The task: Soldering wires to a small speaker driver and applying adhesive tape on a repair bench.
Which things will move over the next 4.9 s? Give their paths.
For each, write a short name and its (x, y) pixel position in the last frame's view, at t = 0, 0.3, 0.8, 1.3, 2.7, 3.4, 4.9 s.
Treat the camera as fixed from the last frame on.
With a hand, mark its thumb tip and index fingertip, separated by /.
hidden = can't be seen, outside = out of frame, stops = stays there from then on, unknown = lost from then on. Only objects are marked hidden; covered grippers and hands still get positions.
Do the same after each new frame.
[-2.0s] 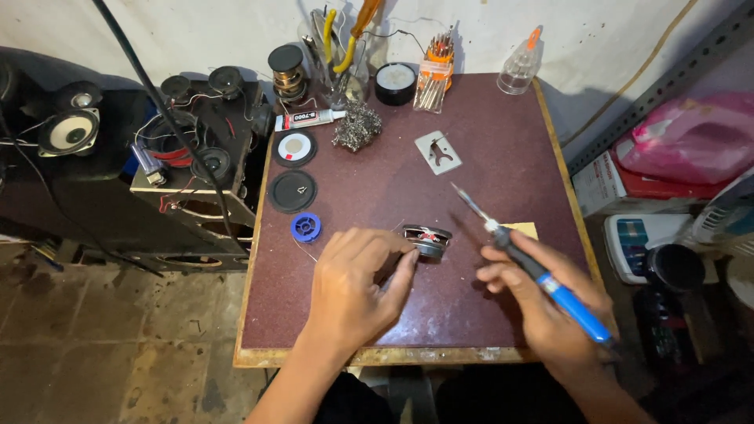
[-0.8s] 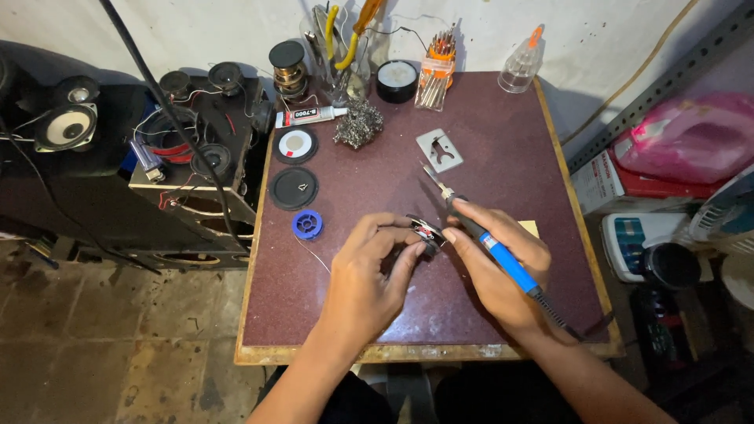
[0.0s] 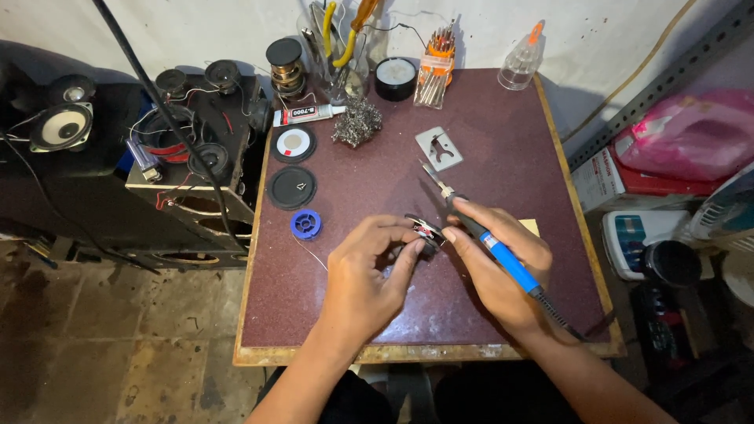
blue-handled soldering iron: (481, 233) (481, 233) (482, 234) (533, 287) (516, 304) (515, 305) (528, 303)
right hand: (447, 229)/(455, 201) (448, 227)/(456, 199) (449, 230)/(456, 202) (519, 291)/(524, 254) (500, 310)/(509, 288) (499, 310)/(507, 289) (510, 310)/(521, 286)

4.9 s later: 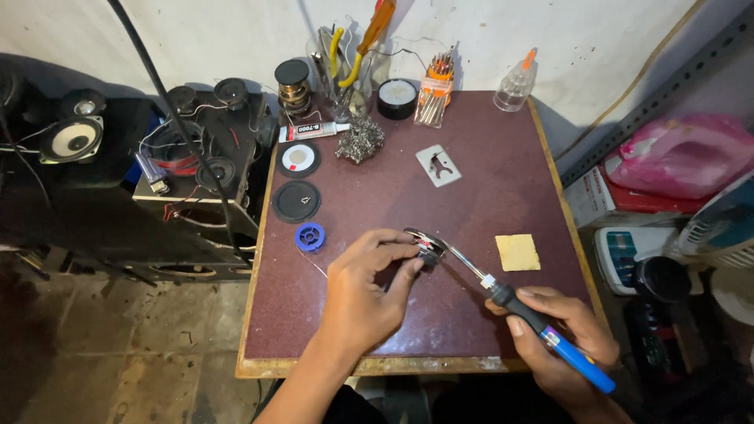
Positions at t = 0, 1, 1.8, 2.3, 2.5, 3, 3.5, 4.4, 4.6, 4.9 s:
blue-handled soldering iron: (527, 314) (532, 313) (537, 283) (482, 242) (476, 241) (476, 239) (475, 239) (527, 301) (510, 315) (501, 322)
right hand: (510, 321)/(519, 298) (516, 318)/(525, 297) (516, 291)/(515, 270) (456, 246)/(452, 226) (451, 244)/(448, 223) (450, 244)/(447, 224) (448, 244)/(448, 222) (518, 313)/(523, 277) (502, 332)/(504, 297) (491, 334)/(495, 306)

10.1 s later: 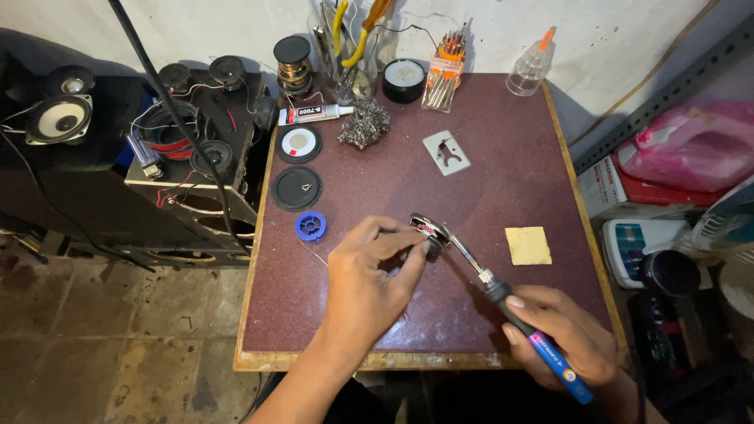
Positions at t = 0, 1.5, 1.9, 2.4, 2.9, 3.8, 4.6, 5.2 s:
blue-handled soldering iron: (516, 316) (523, 308) (523, 309) (524, 310) (523, 309) (517, 259) (481, 232) (487, 241)
right hand: (508, 330)/(515, 300) (514, 325)/(522, 292) (512, 325)/(521, 292) (513, 324)/(521, 293) (515, 327)/(524, 293) (492, 267)/(502, 242) (456, 234)/(461, 208) (465, 247)/(465, 223)

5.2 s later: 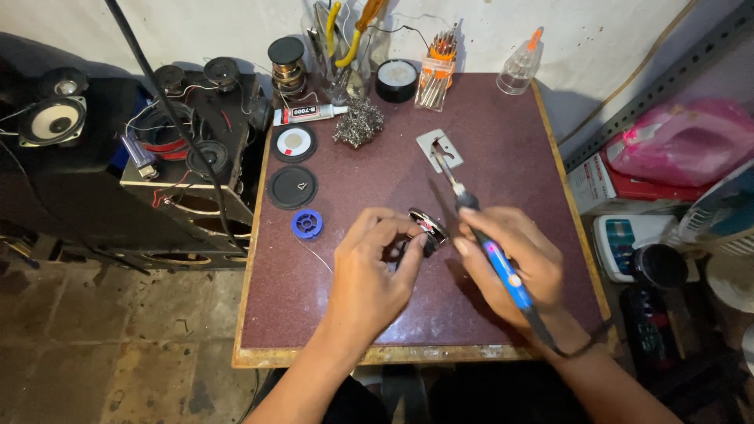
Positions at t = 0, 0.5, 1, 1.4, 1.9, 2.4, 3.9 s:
blue-handled soldering iron: (481, 233) (507, 311) (496, 312) (496, 312) (494, 314) (490, 313) (506, 309)
right hand: (459, 240)/(459, 216) (497, 327)/(507, 291) (488, 326)/(495, 298) (487, 325)/(494, 297) (489, 325)/(488, 293) (482, 321)/(482, 298) (493, 303)/(516, 330)

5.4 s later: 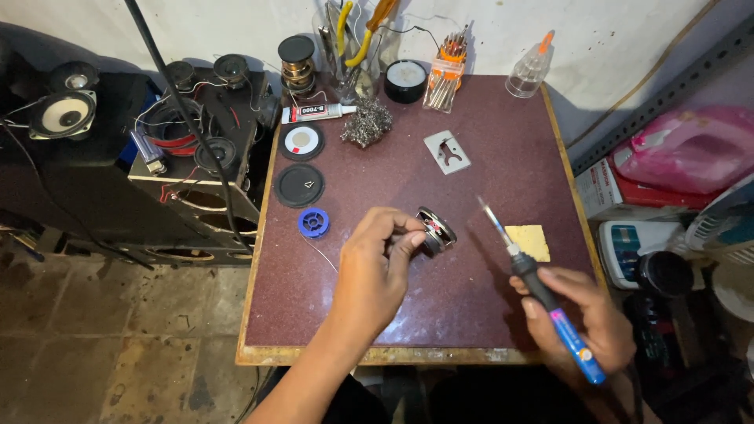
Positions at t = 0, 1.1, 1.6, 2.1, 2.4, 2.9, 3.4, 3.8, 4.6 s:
blue-handled soldering iron: (541, 290) (561, 221) (557, 219) (589, 220) (572, 221) (553, 219) (549, 220) (584, 201) (497, 155)
left hand: (420, 234)/(422, 235) (424, 235)/(431, 224) (432, 255)/(437, 229) (429, 248)/(428, 231) (432, 247)/(427, 235) (423, 240)/(423, 238) (419, 235)/(427, 226) (423, 238)/(419, 219) (469, 240)/(455, 210)
right hand: (528, 303)/(547, 274) (547, 226)/(553, 198) (544, 226)/(549, 198) (589, 229)/(597, 206) (567, 228)/(581, 205) (545, 226)/(555, 197) (536, 223)/(545, 196) (586, 198)/(590, 192) (499, 153)/(492, 147)

